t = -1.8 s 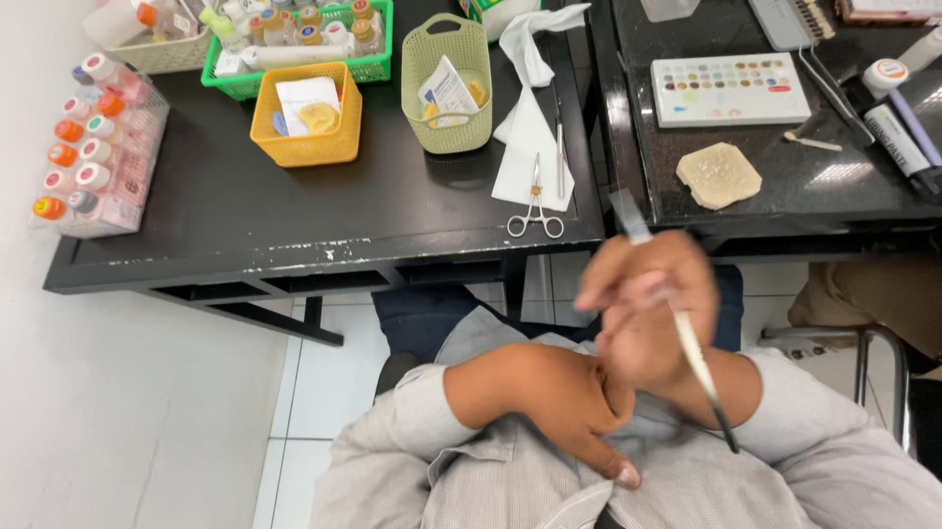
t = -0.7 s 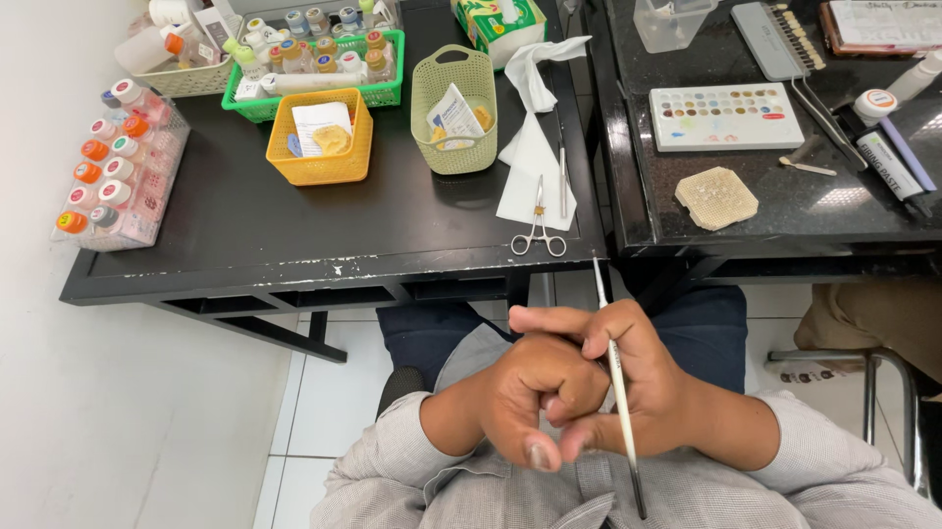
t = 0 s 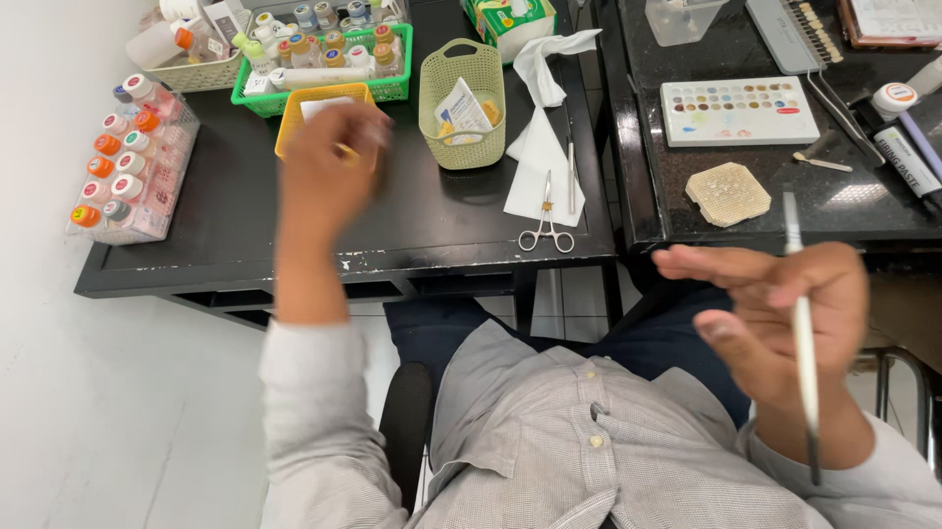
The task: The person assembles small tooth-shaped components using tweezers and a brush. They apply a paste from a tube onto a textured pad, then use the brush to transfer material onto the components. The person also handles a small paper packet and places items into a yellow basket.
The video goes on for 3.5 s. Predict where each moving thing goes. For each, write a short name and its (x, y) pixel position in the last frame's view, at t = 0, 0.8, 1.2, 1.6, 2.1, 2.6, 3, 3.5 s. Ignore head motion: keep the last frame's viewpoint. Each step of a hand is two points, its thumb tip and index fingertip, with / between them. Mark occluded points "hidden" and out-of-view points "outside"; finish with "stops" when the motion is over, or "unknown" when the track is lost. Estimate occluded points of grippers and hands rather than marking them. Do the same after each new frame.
white brush with black ends: (802, 335) (831, 328) (721, 292) (722, 302) (771, 305) (767, 311) (785, 306) (785, 264)
white paper slip with blue tooth logo: (324, 107) (315, 87) (556, 141) (690, 248) (673, 256) (682, 282) (736, 257) (838, 193)
left hand: (372, 132)/(377, 124) (290, 85)/(281, 84) (475, 182)/(442, 166) (618, 275)/(605, 233) (591, 266)/(598, 267) (606, 277)/(609, 274) (607, 283)/(620, 277) (620, 260)/(633, 229)
right hand: (704, 309)/(765, 280) (755, 298)/(793, 283) (640, 308)/(703, 263) (653, 270)/(689, 262) (680, 262)/(705, 250) (671, 281)/(701, 279) (695, 286)/(736, 293) (713, 227)/(719, 247)

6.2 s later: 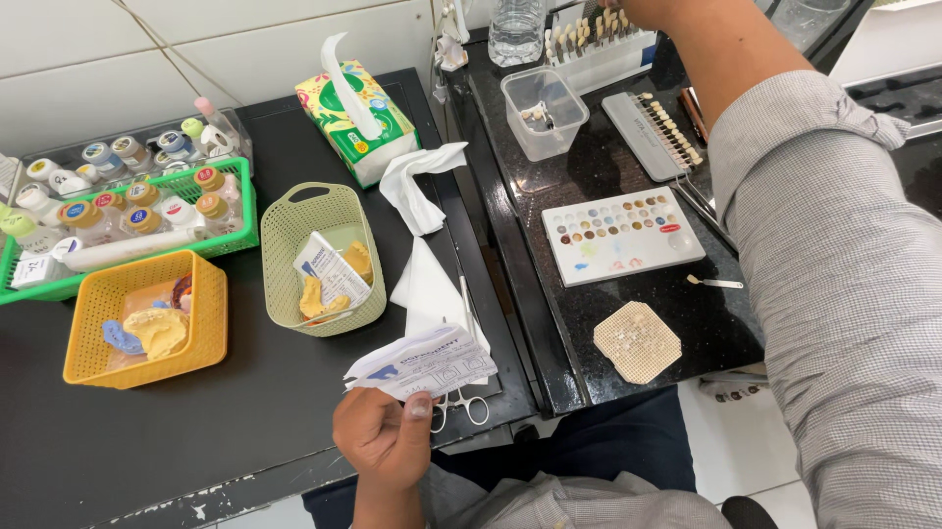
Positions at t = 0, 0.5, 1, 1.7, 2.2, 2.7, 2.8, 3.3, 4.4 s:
white paper slip with blue tooth logo: (422, 363) (399, 341) (449, 405) outside outside outside outside outside (262, 450)
tooth shade sample tabs: hidden hidden (564, 403) outside outside outside outside outside outside
left hand: (423, 389)/(421, 392) (399, 384)/(408, 370) (418, 460)/(386, 419) outside outside outside outside outside (259, 518)/(196, 499)

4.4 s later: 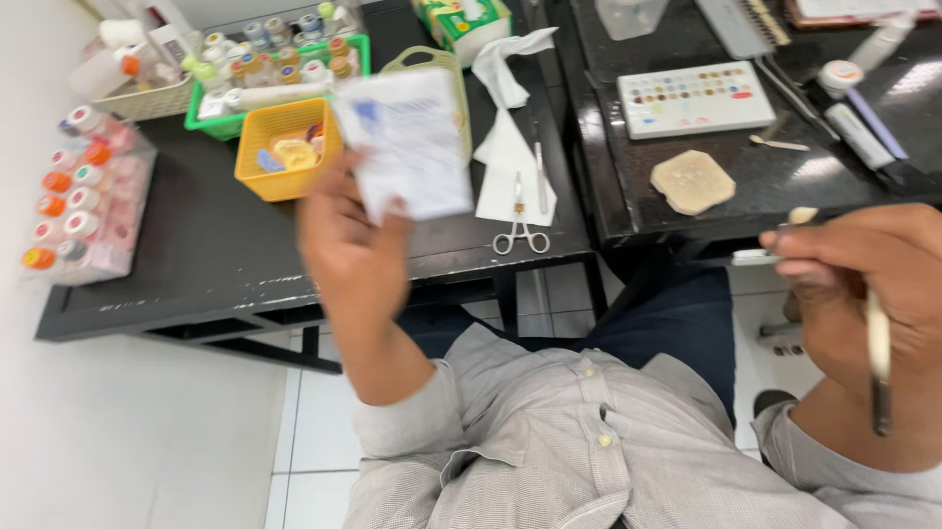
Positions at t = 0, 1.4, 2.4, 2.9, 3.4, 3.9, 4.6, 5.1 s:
white brush with black ends: (877, 323) hidden (803, 267) (801, 266) (781, 274) (455, 228) (644, 155) (759, 159)
white paper slip with blue tooth logo: (405, 143) (263, 119) (280, 111) (284, 116) (281, 115) (277, 111) (290, 111) (290, 115)
tooth shade sample tabs: (771, 247) (734, 224) (714, 230) (711, 229) (692, 237) (450, 220) (471, 219) (471, 219)
left hand: (395, 200)/(364, 161) (268, 128)/(243, 99) (290, 167)/(293, 143) (291, 157)/(287, 147) (284, 147)/(282, 147) (278, 145)/(278, 143) (294, 151)/(290, 147) (297, 154)/(292, 150)
right hand: (793, 259)/(796, 258) (743, 245)/(742, 242) (730, 239)/(733, 228) (723, 240)/(730, 231) (701, 247)/(702, 232) (462, 237)/(460, 222) (658, 171)/(648, 156) (779, 170)/(761, 159)

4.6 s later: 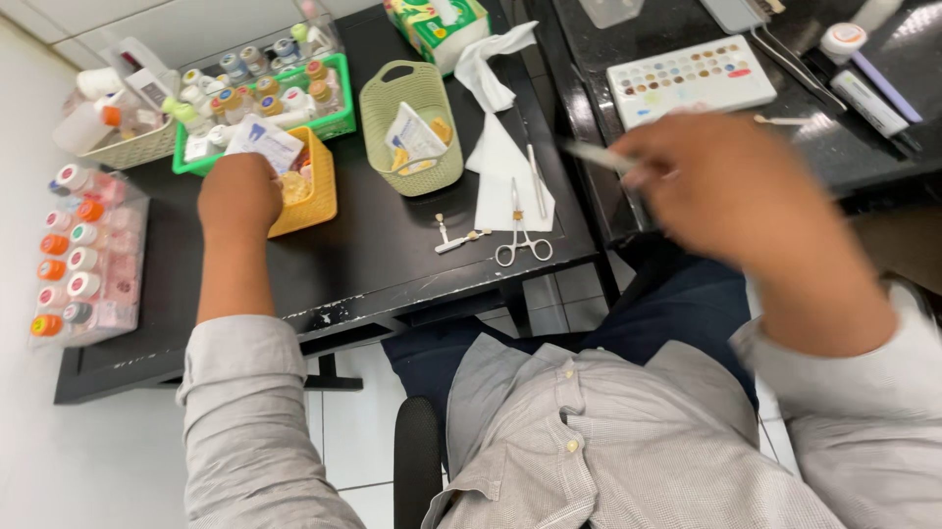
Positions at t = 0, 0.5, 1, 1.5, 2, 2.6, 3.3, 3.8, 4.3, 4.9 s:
white brush with black ends: (626, 165) (754, 145) (768, 162) stops
white paper slip with blue tooth logo: (265, 145) (266, 149) (270, 148) (270, 144) (253, 169) stops
metal locking forceps: (518, 226) (518, 226) (518, 226) (518, 226) (518, 226) (518, 226) (513, 216) (533, 238) (533, 239) (608, 287)
small ivory tooth crown: hidden hidden hidden hidden hidden (462, 305) (455, 328) (417, 312) (411, 273) (437, 291)
folded white tissue: (509, 178) (509, 178) (509, 178) (509, 178) (509, 178) (509, 178) (509, 178) (508, 190) (504, 198) (502, 224)
left hand: (275, 184)/(271, 181) (278, 188)/(274, 184) (277, 184)/(275, 184) (275, 183)/(271, 180) (330, 189)/(329, 182) (454, 314)/(453, 302) (442, 335)/(445, 306) (408, 319)/(415, 298) (407, 280)/(409, 261) (433, 301)/(436, 281)
right hand: (644, 176)/(632, 160) (778, 152)/(758, 141) (836, 139)/(838, 111) (809, 173)/(819, 149) (713, 331)/(702, 292) (545, 292)/(551, 277) (514, 264)/(539, 239) (524, 278)/(559, 251) (533, 284)/(571, 245) (610, 348)/(623, 294)

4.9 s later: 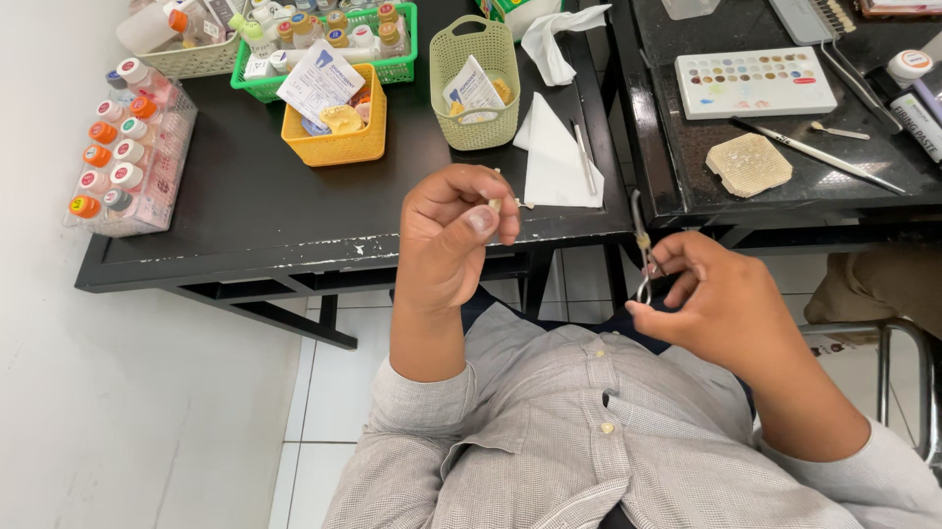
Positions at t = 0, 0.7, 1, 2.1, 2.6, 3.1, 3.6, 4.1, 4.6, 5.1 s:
metal locking forceps: (645, 250) (704, 286) (662, 351) (649, 373) (647, 374) (647, 375) (635, 376) (635, 371) (644, 375) (644, 377)
small ivory tooth crown: (493, 204) (553, 260) (567, 272) (599, 312) (595, 318) (593, 318) (589, 319) (588, 315) (596, 326) (594, 328)
left hand: (488, 214)/(494, 195) (544, 266)/(555, 245) (558, 280)/(566, 257) (582, 316)/(600, 298) (581, 319)/(599, 306) (581, 321)/(600, 307) (579, 323)/(600, 307) (580, 323)/(603, 305) (589, 332)/(608, 315) (590, 333)/(606, 315)
right hand: (635, 311)/(655, 262) (696, 353)/(673, 305) (703, 413)/(660, 370) (712, 431)/(657, 400) (711, 434)/(657, 400) (709, 433)/(656, 399) (680, 429)/(629, 394) (680, 428)/(636, 388) (695, 430)/(647, 395) (693, 432)/(645, 390)

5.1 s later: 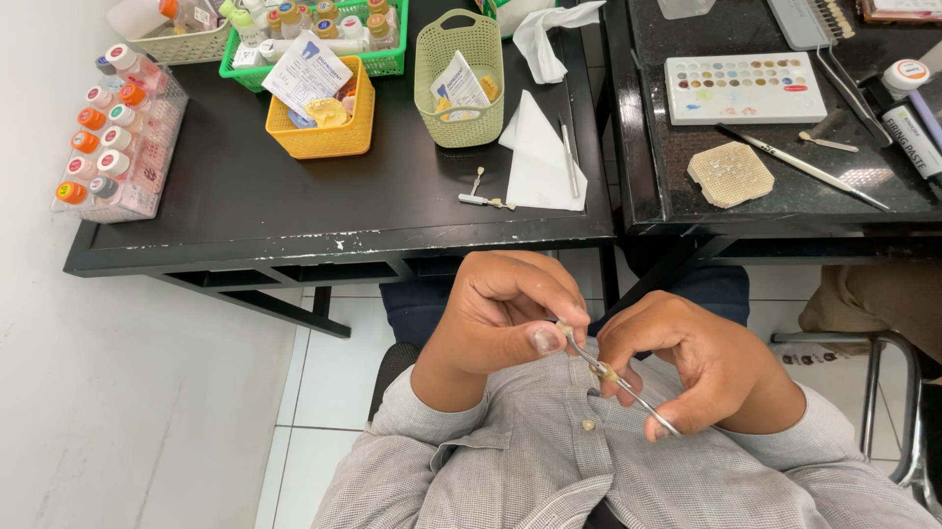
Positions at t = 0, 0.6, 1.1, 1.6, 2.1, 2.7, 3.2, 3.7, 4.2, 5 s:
metal locking forceps: (615, 379) (606, 377) (600, 368) (605, 365) (605, 361) (594, 339) (603, 329) (591, 304) (439, 234) (478, 283)
tooth shade sample tabs: (478, 197) (478, 197) (478, 197) (478, 197) (478, 197) (478, 197) (478, 197) (478, 197) (478, 197) (500, 192)
small ivory tooth crown: (564, 329) (562, 327) (557, 316) (560, 306) (562, 304) (574, 298) (588, 310) (589, 261) (402, 192) (466, 217)
left hand: (555, 335)/(571, 317) (554, 338)/(570, 315) (546, 324)/(568, 309) (544, 306)/(572, 299) (546, 305)/(576, 295) (569, 325)/(583, 291) (577, 332)/(590, 309) (575, 277)/(586, 266) (408, 203)/(423, 196) (459, 227)/(478, 224)
right hand: (658, 436)/(616, 393) (646, 431)/(607, 391) (633, 423)/(601, 381) (642, 425)/(606, 380) (638, 424)/(603, 377) (589, 379)/(604, 327) (590, 346)/(615, 307) (584, 345)/(598, 282) (599, 276)/(597, 255) (528, 216)/(536, 207)

